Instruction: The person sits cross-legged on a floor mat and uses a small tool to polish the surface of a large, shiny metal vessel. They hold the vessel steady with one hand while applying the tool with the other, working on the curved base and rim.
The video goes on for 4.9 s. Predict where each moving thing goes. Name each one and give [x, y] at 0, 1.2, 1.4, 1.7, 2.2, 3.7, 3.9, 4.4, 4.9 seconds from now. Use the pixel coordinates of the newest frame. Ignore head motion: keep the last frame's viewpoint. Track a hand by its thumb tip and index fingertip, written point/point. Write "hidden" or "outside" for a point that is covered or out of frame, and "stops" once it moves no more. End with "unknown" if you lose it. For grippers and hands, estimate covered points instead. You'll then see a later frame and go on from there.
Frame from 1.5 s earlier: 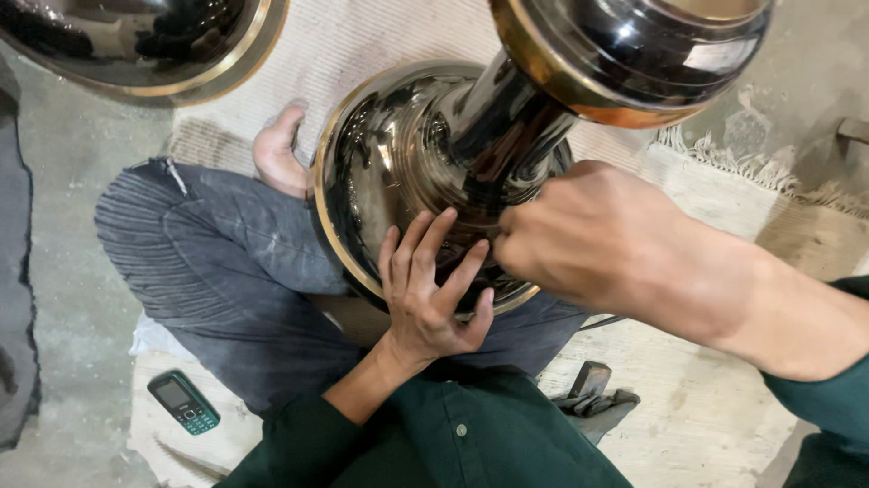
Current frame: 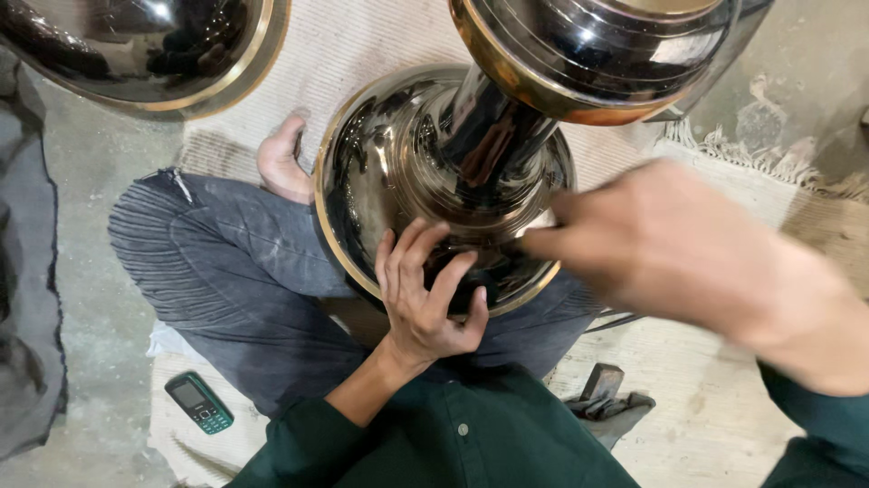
black metal divider compass: [513, 247] [612, 227] [611, 228] [569, 232] [569, 244] [562, 237] stops
left hand: [480, 286]/[472, 254] [551, 266]/[548, 229] [551, 266]/[548, 230] [540, 282]/[526, 279] [515, 291]/[497, 302] [503, 296]/[488, 304] [494, 307]/[477, 314] stops
right hand: [581, 255]/[533, 236] [616, 240]/[612, 210] [618, 243]/[610, 215] [627, 246]/[584, 222] [588, 272]/[543, 227] [572, 254]/[535, 229] [575, 253]/[537, 231] [558, 252]/[540, 236] [565, 245]/[539, 231]

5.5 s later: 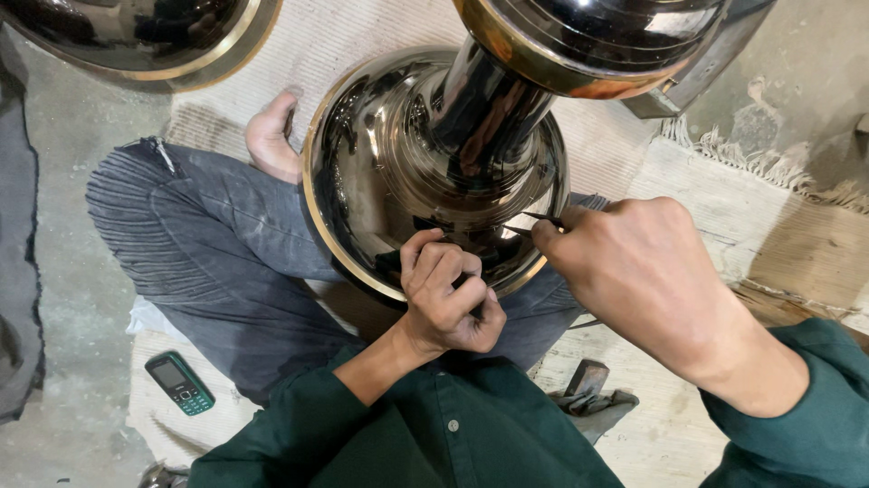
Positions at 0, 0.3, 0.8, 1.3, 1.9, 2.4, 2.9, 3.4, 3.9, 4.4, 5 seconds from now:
shiny black metal vase with brass bands: [489, 122] [490, 122] [494, 122] [494, 122] [492, 123] [496, 123] [494, 124] [495, 125] [497, 124] [510, 122] [520, 141]
black metal divider compass: [554, 225] [555, 225] [558, 224] [562, 225] [581, 219] [580, 216] [577, 216] [579, 219] [596, 240] [604, 298] [593, 289]
right hand: [563, 241]/[532, 218] [565, 243]/[535, 220] [590, 234]/[547, 216] [556, 253]/[566, 236] [579, 238]/[574, 205] [603, 226]/[584, 200] [604, 211]/[582, 194] [599, 221]/[598, 197] [597, 264]/[600, 222] [588, 306]/[610, 278] [581, 286]/[602, 270]

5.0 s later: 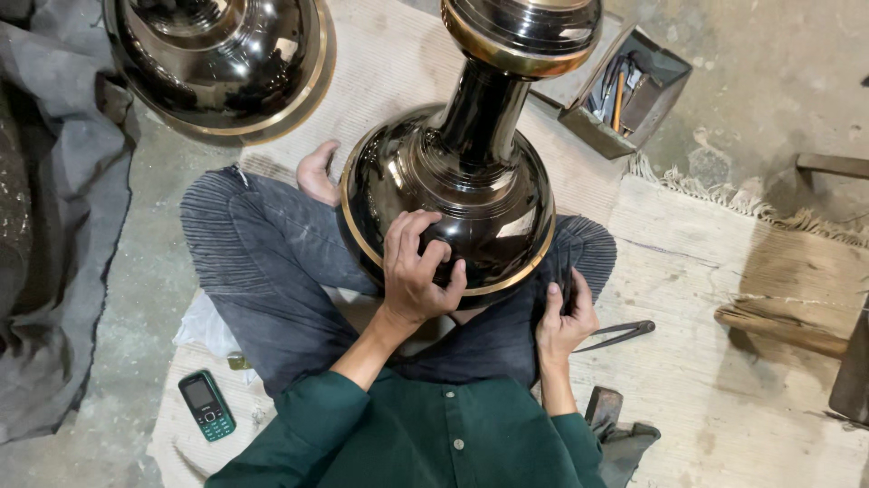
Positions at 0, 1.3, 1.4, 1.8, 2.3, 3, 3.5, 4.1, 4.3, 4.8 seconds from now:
black metal divider compass: [566, 285] [564, 283] [563, 283] [565, 282] [564, 282] [561, 269] [466, 328] [531, 264] [517, 234] [497, 215]
left hand: [460, 260]/[442, 258] [459, 263]/[441, 263] [459, 262]/[441, 262] [459, 261]/[441, 260] [456, 262]/[439, 261] [521, 131]/[468, 65] [516, 112]/[518, 65] [435, 199]/[418, 177] [451, 250]/[431, 234] [460, 261]/[459, 226]
right hand: [555, 282]/[571, 269] [555, 281]/[570, 268] [554, 280]/[570, 267] [555, 280]/[571, 267] [554, 281]/[570, 269] [529, 263]/[544, 273] [429, 326]/[454, 331] [515, 280]/[512, 258] [510, 250]/[526, 213] [492, 226]/[493, 197]

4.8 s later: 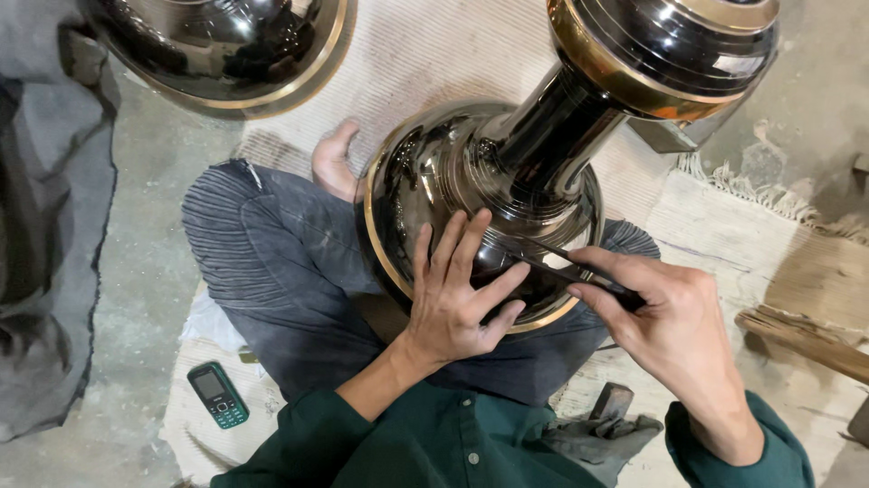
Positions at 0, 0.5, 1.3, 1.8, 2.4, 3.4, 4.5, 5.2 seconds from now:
black metal divider compass: [584, 275] [572, 266] hidden hidden hidden hidden [647, 262] [619, 253]
left hand: [520, 305]/[524, 267] [518, 300]/[527, 251] [497, 296]/[486, 273] [495, 300]/[500, 247] [492, 298]/[498, 248] [492, 294]/[499, 245] [517, 301]/[508, 272] [554, 305]/[565, 255]
right hand: [576, 287]/[580, 251] [569, 280]/[565, 246] [588, 264]/[541, 249] [533, 247]/[535, 245] [539, 238]/[561, 241] [526, 234]/[556, 233] [632, 267]/[629, 264] [628, 271]/[618, 242]

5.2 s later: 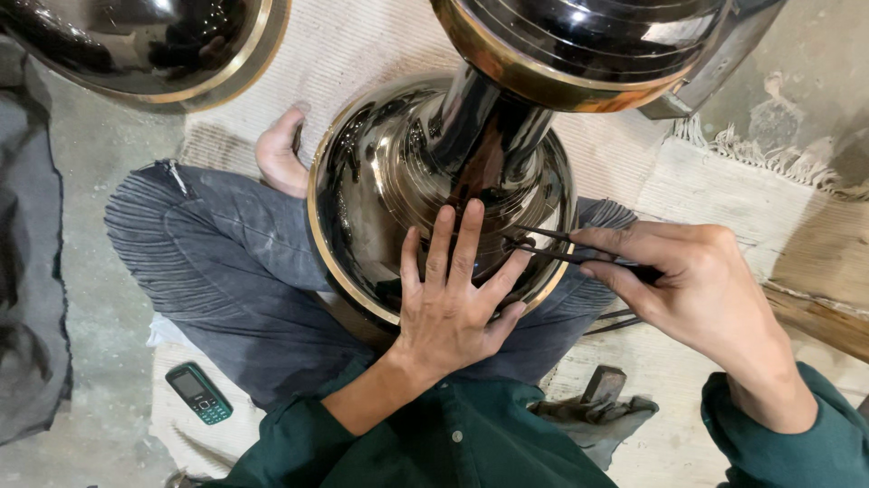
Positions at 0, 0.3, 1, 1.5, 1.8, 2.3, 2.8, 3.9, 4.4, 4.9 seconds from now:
black metal divider compass: [584, 252] [579, 252] [548, 252] [524, 255] [521, 255] [530, 249] [527, 234] hidden hidden hidden
left hand: [521, 304]/[528, 253] [521, 302]/[526, 252] [459, 317]/[453, 311] [461, 313]/[451, 308] [463, 311]/[451, 309] [464, 310]/[455, 307] [495, 308]/[477, 242] [491, 305]/[495, 243] [493, 302]/[496, 243] [495, 300]/[502, 241]
right hand: [593, 273]/[582, 239] [590, 274]/[578, 244] [564, 267]/[523, 242] [536, 282]/[519, 256] [530, 286]/[521, 260] [560, 295]/[564, 258] [577, 226]/[575, 226] [565, 208]/[544, 224] [585, 201]/[516, 220] [604, 230]/[574, 226]

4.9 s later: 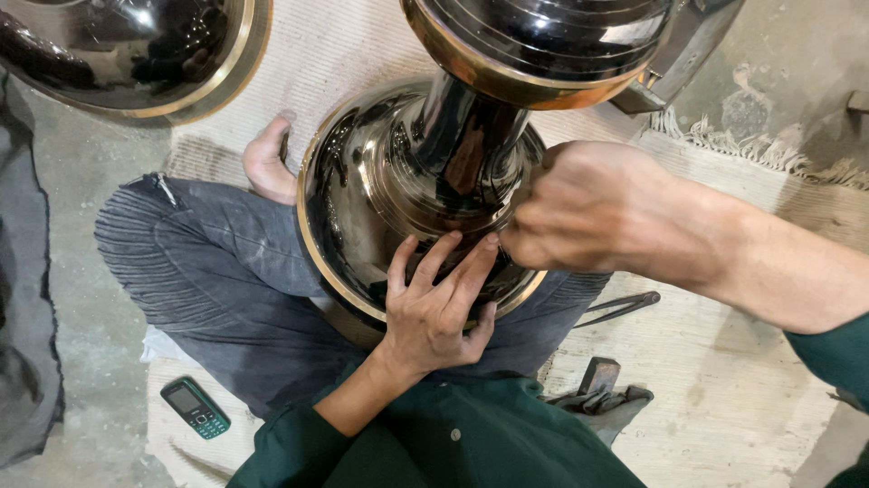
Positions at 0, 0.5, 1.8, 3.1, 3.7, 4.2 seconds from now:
black metal divider compass: hidden [653, 274] [560, 253] [508, 252] [495, 251] [511, 249]
left hand: [487, 298]/[490, 239] [578, 100]/outside [510, 299]/[506, 255] [439, 287]/[422, 286] stops
right hand: [590, 223]/[560, 221] [615, 296]/[609, 255] [561, 271]/[557, 239] [519, 274]/[496, 240] [512, 276]/[487, 236] [542, 264]/[507, 238]

